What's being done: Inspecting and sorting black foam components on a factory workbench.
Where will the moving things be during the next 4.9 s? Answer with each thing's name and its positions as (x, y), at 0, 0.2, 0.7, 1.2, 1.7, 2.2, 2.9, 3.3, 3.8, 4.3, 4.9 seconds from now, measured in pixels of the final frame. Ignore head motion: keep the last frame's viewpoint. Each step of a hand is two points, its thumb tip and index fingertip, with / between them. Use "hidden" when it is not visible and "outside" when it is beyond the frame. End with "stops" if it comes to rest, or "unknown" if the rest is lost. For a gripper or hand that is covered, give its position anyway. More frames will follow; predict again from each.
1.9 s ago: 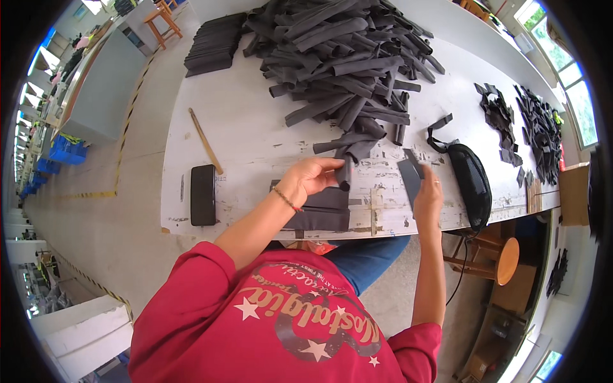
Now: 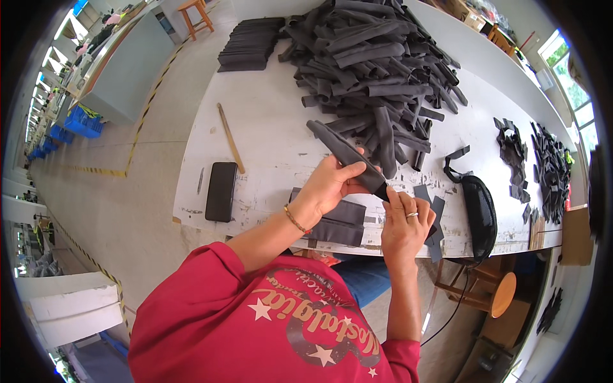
dark gray fabric sleeve: (346, 155) (338, 146) (322, 153) (316, 145) (322, 156) (321, 160) (322, 163) (319, 161) (320, 164) (325, 185) (316, 230)
flat black foam strip: (384, 194) (377, 199) (364, 204) hidden hidden hidden hidden hidden hidden hidden hidden
left hand: (363, 161)/(366, 153) (369, 170)/(368, 151) (364, 165)/(374, 175) (360, 171)/(370, 182) (344, 149)/(355, 153) (348, 169)/(360, 173) (347, 164)/(366, 169) (329, 150)/(353, 148) (332, 148)/(355, 146) (303, 148)/(314, 147) (298, 220)/(293, 216)
right hand: (389, 206)/(392, 188) (373, 204)/(388, 183) (359, 208)/(367, 199) (356, 206)/(361, 196) (359, 212)/(366, 208) (354, 212)/(358, 209) (354, 202)/(361, 199) (380, 190)/(375, 184) (355, 194)/(359, 195) (368, 199)/(371, 201) (356, 233)/(360, 235)

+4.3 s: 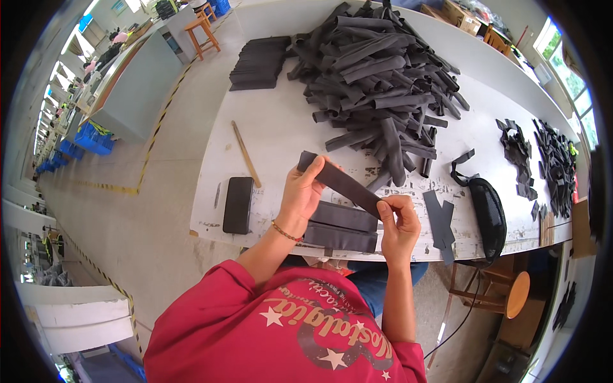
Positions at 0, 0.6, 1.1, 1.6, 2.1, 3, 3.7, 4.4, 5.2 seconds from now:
dark gray fabric sleeve: (343, 185) (331, 232) (348, 234) stops
dark gray fabric sleeve: (379, 181) (379, 181) (371, 188) (379, 190) (384, 163) (341, 168) (339, 166) (332, 169) (340, 171)
flat black foam strip: (436, 215) (436, 215) (432, 206) (431, 204) (427, 201) (371, 207) (381, 206) (374, 212) hidden
left hand: (318, 159)/(327, 157) (314, 229)/(309, 225) (368, 174)/(364, 176) (377, 188)/(371, 188) (378, 175)/(367, 171) (348, 164)/(351, 167) (357, 171)/(358, 169) (363, 177)/(377, 181) (355, 166)/(371, 170)
right hand: (381, 204)/(383, 205) (370, 240)/(374, 241) (434, 219)/(442, 213) (434, 221)/(433, 214) (416, 216)/(424, 212) (376, 221)/(378, 204) (376, 212)/(388, 189) (366, 221)/(374, 213) (376, 214)/(381, 213)

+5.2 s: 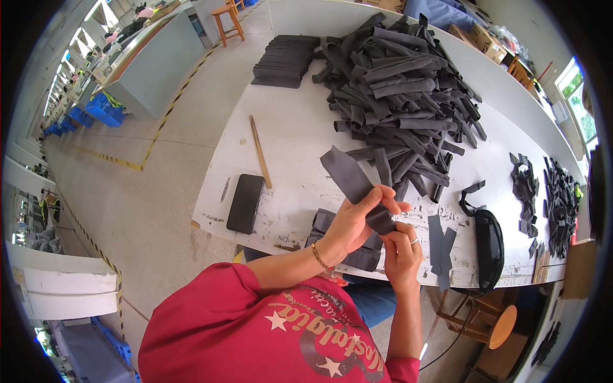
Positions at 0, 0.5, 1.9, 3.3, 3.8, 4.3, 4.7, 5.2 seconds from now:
dark gray fabric sleeve: (357, 190) (358, 190) (365, 201) (366, 236) stops
dark gray fabric sleeve: (383, 169) (383, 169) (383, 169) (370, 178) (378, 187) (366, 196) (369, 195) (373, 201)
flat black foam strip: (438, 240) (438, 240) (438, 240) (435, 235) (405, 227) (388, 243) (386, 241) (395, 235)
left hand: (374, 188)/(389, 194) (376, 194)/(392, 200) (335, 173)/(341, 175) (368, 177)/(369, 177) (366, 190)/(373, 186) (363, 193)/(362, 186) (367, 191)/(365, 188) (371, 201)/(373, 194)
right hand: (385, 236)/(390, 237) (383, 232)/(389, 231) (387, 227)/(391, 223) (436, 239)/(441, 234) (397, 242)/(409, 241) (381, 256)/(397, 234) (378, 252)/(391, 236) (392, 243)/(398, 232)

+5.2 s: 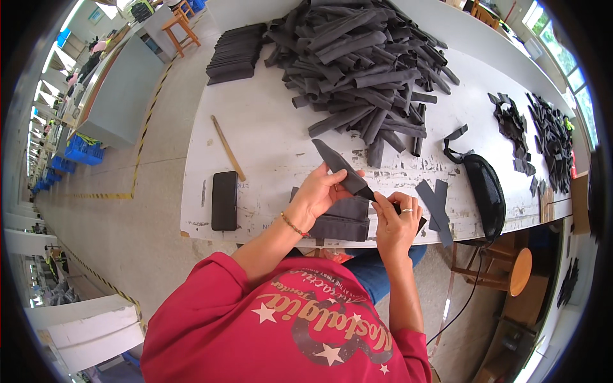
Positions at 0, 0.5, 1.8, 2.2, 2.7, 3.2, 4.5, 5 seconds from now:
dark gray fabric sleeve: (340, 168) (317, 155) (304, 156) (311, 165) (304, 169) (300, 165) (309, 162) (309, 164)
flat black foam strip: (375, 198) (360, 199) hidden hidden hidden hidden hidden hidden
left hand: (345, 169)/(346, 161) (357, 171)/(360, 158) (342, 168)/(357, 173) (322, 151)/(344, 147) (324, 162)/(345, 165) (324, 164)/(344, 165) (313, 151)/(333, 149) (321, 153)/(341, 152)
right hand: (376, 207)/(379, 194) (357, 205)/(371, 184) (348, 201)/(350, 194) (361, 209)/(368, 208) (356, 206)/(361, 207) (348, 203)/(353, 203) (356, 193)/(356, 194) (355, 194)/(358, 195)

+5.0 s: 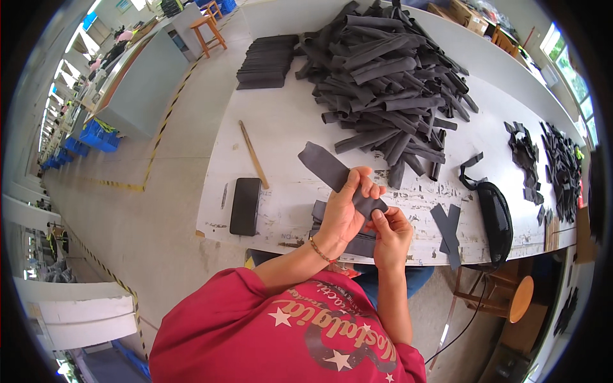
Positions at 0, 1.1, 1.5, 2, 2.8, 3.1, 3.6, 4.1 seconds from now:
dark gray fabric sleeve: (340, 179) (344, 221) (339, 238) (355, 243) stops
dark gray fabric sleeve: (396, 173) (396, 173) (396, 173) (396, 173) (395, 183) (382, 170) (349, 169) (350, 168)
flat black foam strip: (444, 228) (444, 228) (444, 228) (444, 228) (428, 217) (428, 209) (388, 212) (388, 210)
left hand: (350, 170)/(368, 171) (323, 204)/(327, 202) (321, 234)/(321, 230) (354, 223)/(352, 212) (388, 186)/(389, 191) (375, 198)/(378, 187) (355, 178)/(357, 175) (354, 167)/(357, 169)
right hand: (377, 211)/(379, 212) (388, 234)/(387, 235) (373, 244)/(381, 243) (404, 234)/(408, 234) (428, 227)/(432, 220) (431, 219)/(432, 209) (384, 226)/(394, 219) (386, 220)/(393, 199)

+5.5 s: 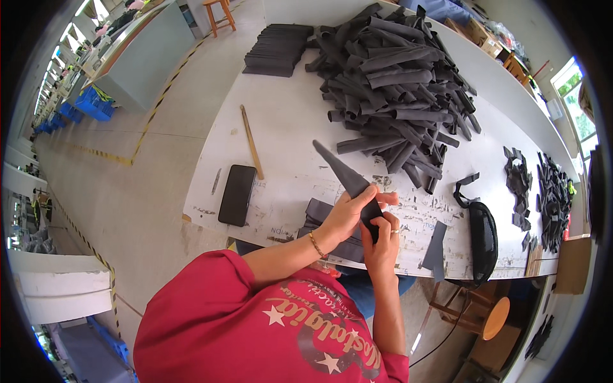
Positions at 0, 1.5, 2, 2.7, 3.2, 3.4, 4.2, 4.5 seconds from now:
dark gray fabric sleeve: (348, 176) (344, 182) (346, 182) (343, 188) (344, 187) (342, 183) (346, 191) (350, 218)
left hand: (372, 185)/(381, 192) (367, 187)/(381, 191) (361, 176)/(373, 172) (340, 155)/(345, 162) (336, 156)/(350, 159) (320, 149)/(335, 148) (324, 157)/(336, 155) (325, 189)/(327, 187)

